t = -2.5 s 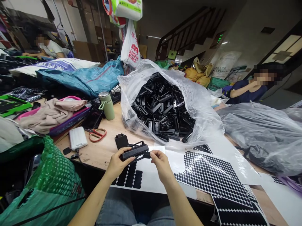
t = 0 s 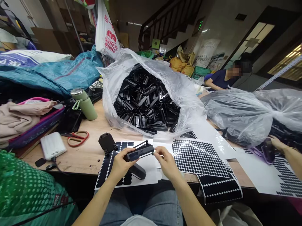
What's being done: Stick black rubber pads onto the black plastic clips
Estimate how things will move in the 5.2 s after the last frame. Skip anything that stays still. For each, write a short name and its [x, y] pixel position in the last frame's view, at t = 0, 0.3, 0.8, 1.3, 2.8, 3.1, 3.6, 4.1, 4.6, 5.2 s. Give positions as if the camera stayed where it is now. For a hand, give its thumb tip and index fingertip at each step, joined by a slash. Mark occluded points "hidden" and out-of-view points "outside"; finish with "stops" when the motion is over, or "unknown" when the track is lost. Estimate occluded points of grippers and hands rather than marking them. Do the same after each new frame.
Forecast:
black plastic clip: [139, 153] [138, 156] [139, 154] [130, 142] [128, 138] [128, 138] [128, 138] [129, 138] [129, 140] [131, 147]
black plastic clip: [138, 171] [138, 171] [138, 171] [137, 163] [135, 157] [135, 157] [135, 157] [136, 157] [140, 158] [136, 164]
black rubber pad: hidden hidden hidden [148, 152] [135, 158] [135, 158] [135, 158] [135, 158] hidden hidden
left hand: [138, 157]/[136, 150] [139, 159]/[137, 150] [139, 157]/[137, 149] [129, 144]/[126, 141] [126, 142]/[124, 141] [127, 143]/[124, 141] [127, 143]/[124, 141] [128, 142]/[124, 141] [128, 143]/[125, 141] [130, 150]/[127, 149]
right hand: [156, 153]/[155, 156] [147, 151]/[147, 154] [146, 151]/[148, 152] [153, 152]/[153, 155] [140, 156]/[140, 161] [140, 155]/[141, 161] [140, 156]/[141, 161] [139, 156]/[140, 160] [166, 164]/[166, 166] [143, 161]/[142, 164]

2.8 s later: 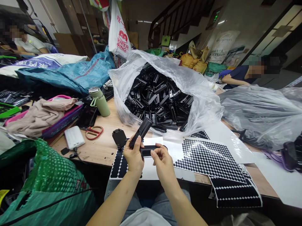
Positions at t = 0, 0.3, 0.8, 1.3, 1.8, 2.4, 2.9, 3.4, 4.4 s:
black plastic clip: [141, 132] [141, 133] [141, 133] [142, 133] [142, 135] [142, 143] [142, 143] [150, 146] [147, 157]
black plastic clip: [148, 151] [148, 151] [148, 151] [149, 151] [152, 153] [147, 159] [146, 159] [152, 156] [128, 136]
left hand: [140, 137]/[136, 136] [140, 137]/[137, 136] [140, 137]/[137, 136] [141, 137]/[137, 136] [140, 138]/[137, 136] [141, 145]/[138, 144] [141, 146]/[138, 144] [149, 152]/[146, 144] [128, 144]/[126, 141]
right hand: [152, 150]/[152, 155] [152, 150]/[153, 155] [152, 150]/[153, 155] [151, 151]/[152, 155] [176, 161]/[175, 163] [153, 156]/[152, 159] [152, 157]/[153, 159] [165, 138]/[160, 141] [157, 143]/[157, 144]

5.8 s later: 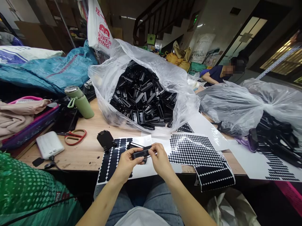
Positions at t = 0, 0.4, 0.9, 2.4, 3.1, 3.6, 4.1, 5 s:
black plastic clip: [142, 153] [126, 158] [115, 161] [123, 154] [124, 154] outside outside hidden
green woven bag: [33, 191] [33, 191] [33, 191] [33, 191] [33, 191] [33, 191] [33, 191] outside
left hand: [146, 156]/[143, 149] [127, 161]/[126, 155] [113, 162]/[113, 156] [124, 160]/[123, 150] [125, 159]/[124, 151] [27, 179]/outside unknown
right hand: [151, 150]/[150, 153] [137, 141]/[137, 141] [131, 142]/[131, 142] [127, 152]/[127, 157] [127, 153]/[127, 157] [131, 170]/[137, 157] [125, 164]/[130, 153] outside

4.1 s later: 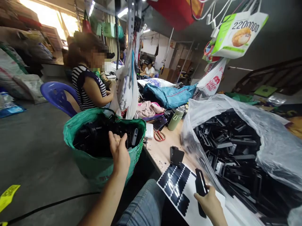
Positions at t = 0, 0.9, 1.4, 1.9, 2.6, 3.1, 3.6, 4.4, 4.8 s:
black plastic clip: hidden hidden hidden hidden [215, 154] [212, 167] [203, 178] [215, 183] [215, 184]
black plastic clip: hidden hidden hidden hidden hidden [225, 178] [217, 189] [204, 183] [204, 183]
green woven bag: [104, 144] [106, 148] [110, 150] [122, 149] [158, 146] stops
right hand: [196, 189]/[201, 183] [138, 126]/[142, 119] [147, 125]/[147, 128] [170, 148]/[170, 148] outside [226, 201]/[222, 197] outside [230, 186]/[229, 190] [226, 187]/[226, 191]

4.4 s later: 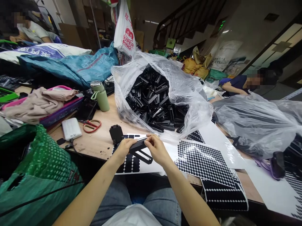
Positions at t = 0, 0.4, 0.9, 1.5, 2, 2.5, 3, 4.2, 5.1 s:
black plastic clip: [139, 145] [137, 148] [122, 151] [116, 149] [119, 153] [121, 155] [123, 156] [133, 157] [145, 155]
black rubber pad: hidden hidden [137, 137] [133, 137] [129, 150] [130, 153] [131, 153] hidden hidden
left hand: [138, 139]/[136, 145] [137, 141]/[136, 148] [119, 147]/[118, 154] [112, 144]/[112, 151] [116, 146]/[116, 155] [117, 148]/[116, 157] [119, 149]/[118, 157] [130, 156]/[130, 149] [145, 150]/[147, 147]
right hand: [146, 141]/[147, 144] [144, 144]/[145, 147] [139, 137]/[141, 136] [136, 135]/[136, 139] [134, 147]/[137, 151] [135, 149]/[137, 153] [137, 148]/[141, 150] [161, 146]/[160, 146] [154, 152]/[153, 155]

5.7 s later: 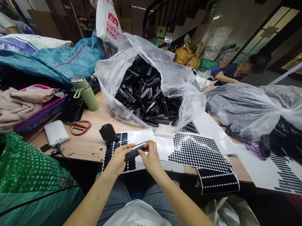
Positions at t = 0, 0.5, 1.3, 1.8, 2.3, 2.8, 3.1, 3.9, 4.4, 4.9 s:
black plastic clip: [135, 152] [122, 150] [129, 152] [138, 156] [140, 156] [141, 155] [139, 152] [132, 138] [132, 161] [115, 161]
black plastic clip: hidden hidden hidden hidden hidden hidden hidden [143, 143] [130, 143] [110, 142]
black rubber pad: hidden [131, 158] [140, 148] [146, 154] [148, 155] [148, 153] hidden hidden hidden hidden
left hand: [133, 147]/[134, 145] [119, 149]/[119, 146] [124, 149]/[126, 146] [134, 151]/[136, 148] [136, 152]/[139, 149] [137, 150]/[139, 147] [135, 149]/[136, 145] [123, 135]/[131, 138] [127, 139]/[126, 139] [109, 140]/[108, 140]
right hand: [142, 149]/[143, 149] [134, 158]/[133, 156] [143, 149]/[144, 150] [149, 152]/[152, 155] [153, 153]/[154, 156] [153, 151]/[155, 152] [157, 124]/[156, 125] [149, 137]/[146, 136] [132, 137]/[132, 137] [135, 155]/[136, 154]

